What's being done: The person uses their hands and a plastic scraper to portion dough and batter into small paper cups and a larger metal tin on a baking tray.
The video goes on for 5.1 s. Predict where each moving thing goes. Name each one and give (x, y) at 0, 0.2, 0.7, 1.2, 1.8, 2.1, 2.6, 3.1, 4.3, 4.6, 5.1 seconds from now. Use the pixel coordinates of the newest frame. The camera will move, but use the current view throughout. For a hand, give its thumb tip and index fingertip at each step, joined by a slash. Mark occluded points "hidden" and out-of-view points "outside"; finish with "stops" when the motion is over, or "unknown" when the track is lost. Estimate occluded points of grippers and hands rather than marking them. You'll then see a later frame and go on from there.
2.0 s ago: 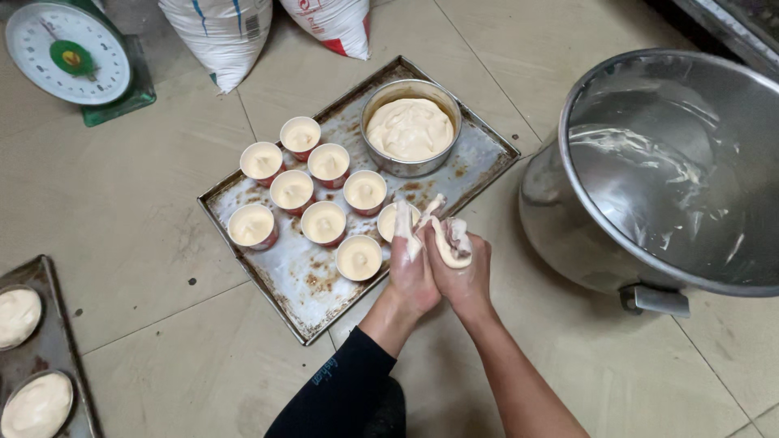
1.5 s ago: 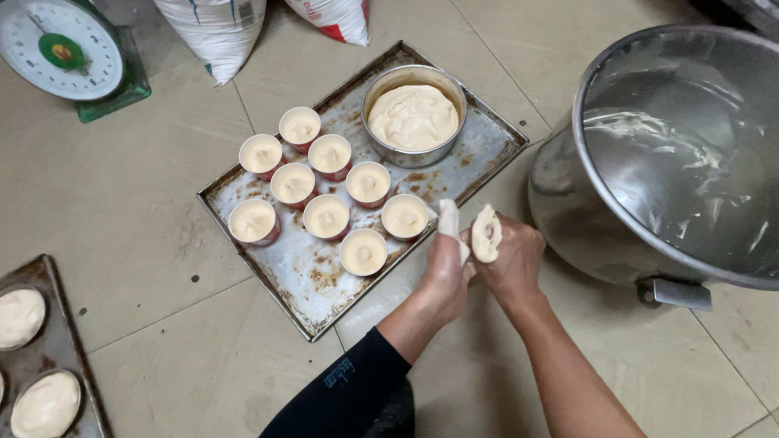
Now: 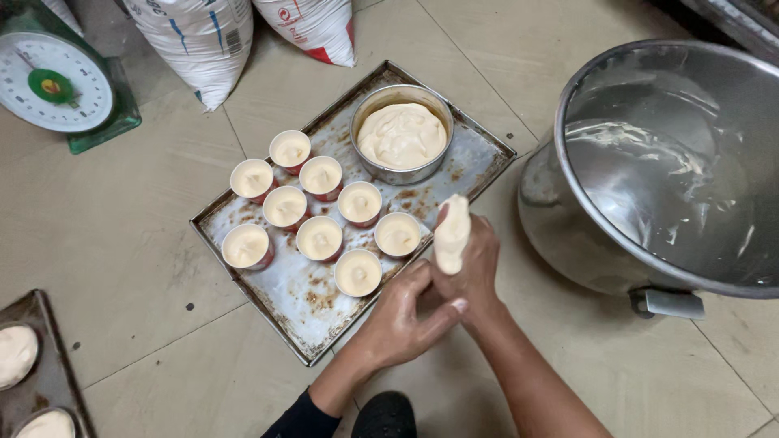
left hand: (450, 303)/(451, 276) (419, 287)/(418, 290) (379, 235)/(372, 245) (390, 222)/(386, 228) (424, 268)/(428, 222) (417, 287)/(420, 241) (404, 291)/(409, 257) (351, 262)/(348, 251) (368, 253)/(369, 222) (398, 305)/(403, 254) (357, 281)/(353, 266)
right hand: (435, 229)/(439, 224) (372, 283)/(374, 255) (359, 297)/(369, 269) (405, 263)/(400, 265) (381, 261)/(381, 266) (400, 242)/(399, 266) (355, 254)/(392, 189) (406, 224)/(400, 242) (362, 243)/(360, 241) (365, 267)/(399, 195) (423, 220)/(428, 208)

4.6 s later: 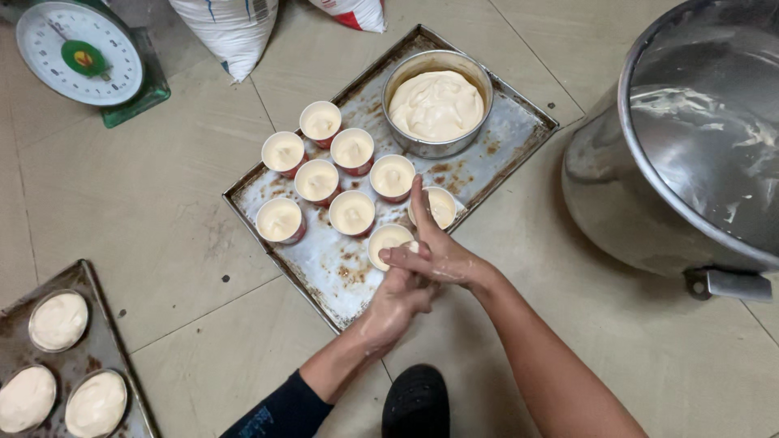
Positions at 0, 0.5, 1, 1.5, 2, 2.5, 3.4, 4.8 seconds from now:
left hand: (429, 303)/(434, 248) (382, 274)/(377, 258) (477, 206)/(473, 174) (733, 132)/(736, 111) (616, 180)/(615, 173) (569, 213)/(584, 201) (701, 270)/(690, 284) (396, 186)/(397, 183)
right hand: (392, 261)/(426, 184) (452, 211)/(457, 198) (771, 80)/outside outside outside outside outside (660, 99)/(684, 103)

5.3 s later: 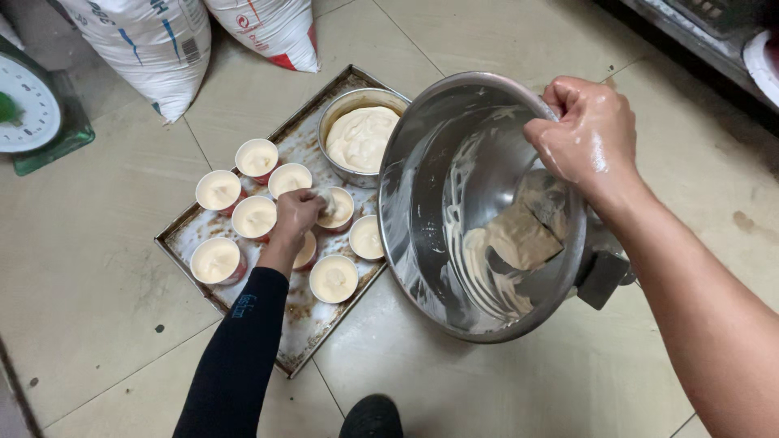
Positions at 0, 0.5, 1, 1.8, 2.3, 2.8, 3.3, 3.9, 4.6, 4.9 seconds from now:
left hand: (319, 194)/(319, 190) (473, 216)/(476, 209) (487, 263)/(481, 258) (554, 117)/(577, 130) (297, 182)/(312, 180) (274, 233)/(283, 219) (265, 229)/(272, 217) (306, 139)/(318, 131) (558, 169)/(555, 169) (514, 198)/(516, 193)
right hand: (545, 130)/(564, 132) (554, 140)/(570, 141) (552, 151)/(576, 150) (717, 187)/(725, 181) (635, 138)/(684, 88) (371, 198)/(368, 171) (370, 181)/(369, 168) (637, 123)/(687, 92) (695, 154)/(708, 154) (670, 153)/(689, 156)

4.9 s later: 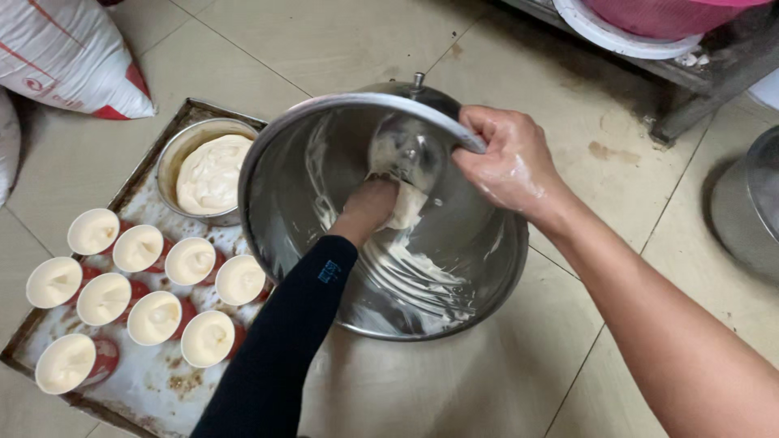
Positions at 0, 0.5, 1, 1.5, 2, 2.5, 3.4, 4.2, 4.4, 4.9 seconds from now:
left hand: (388, 201)/(390, 195) (371, 238)/(374, 229) (411, 251)/(409, 246) (406, 198)/(413, 210) (156, 191)/(172, 188) (40, 272)/(45, 254) outside (82, 309)/(93, 295) (71, 296)/(80, 280) (24, 283)/(38, 275)
right hand: (465, 150)/(481, 150) (421, 145)/(436, 138) (418, 142)/(432, 139) (528, 129)/(523, 111) (538, 148)/(560, 112) (153, 238)/(155, 224) (143, 257)/(146, 259) (167, 249)/(165, 253) (163, 253)/(161, 253) (136, 254)/(136, 250)

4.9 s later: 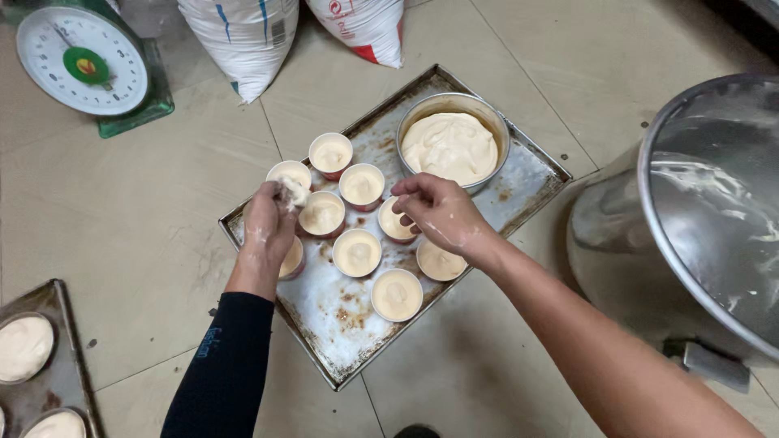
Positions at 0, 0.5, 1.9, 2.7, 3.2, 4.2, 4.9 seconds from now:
white plastic dough scraper: (672, 244) (672, 244) (625, 267) (667, 302) (707, 336) outside (683, 219)
left hand: (277, 182)/(288, 180) (564, 42)/(586, 56) (614, 256)/(618, 219) (637, 173)/(635, 169) (667, 326)/(678, 322) (688, 292)/(709, 274) (613, 208)/(628, 192)
right hand: (406, 200)/(398, 195) (755, 156)/(772, 139) outside outside outside outside outside

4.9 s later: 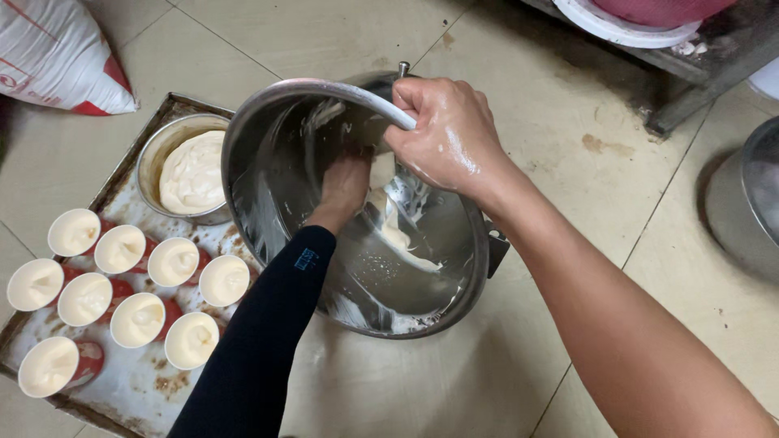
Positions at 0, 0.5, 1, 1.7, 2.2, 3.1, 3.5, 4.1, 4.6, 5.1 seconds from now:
white plastic dough scraper: (381, 172) (378, 186) (396, 224) (387, 222) (387, 222) (387, 222) hidden hidden hidden hidden
left hand: (365, 172)/(372, 153) (367, 169)/(371, 162) (385, 199)/(391, 195) (389, 247)/(399, 237) (436, 257)/(429, 262) (255, 241)/(285, 236) (52, 379)/(81, 363) outside outside outside
right hand: (402, 127)/(425, 128) (401, 130)/(428, 127) (400, 131)/(425, 127) (393, 141)/(416, 138) (396, 134)/(420, 130) (568, 155)/(629, 86) (180, 280)/(172, 251) (132, 271)/(137, 267) (108, 280)/(113, 275) (116, 258)/(123, 258)

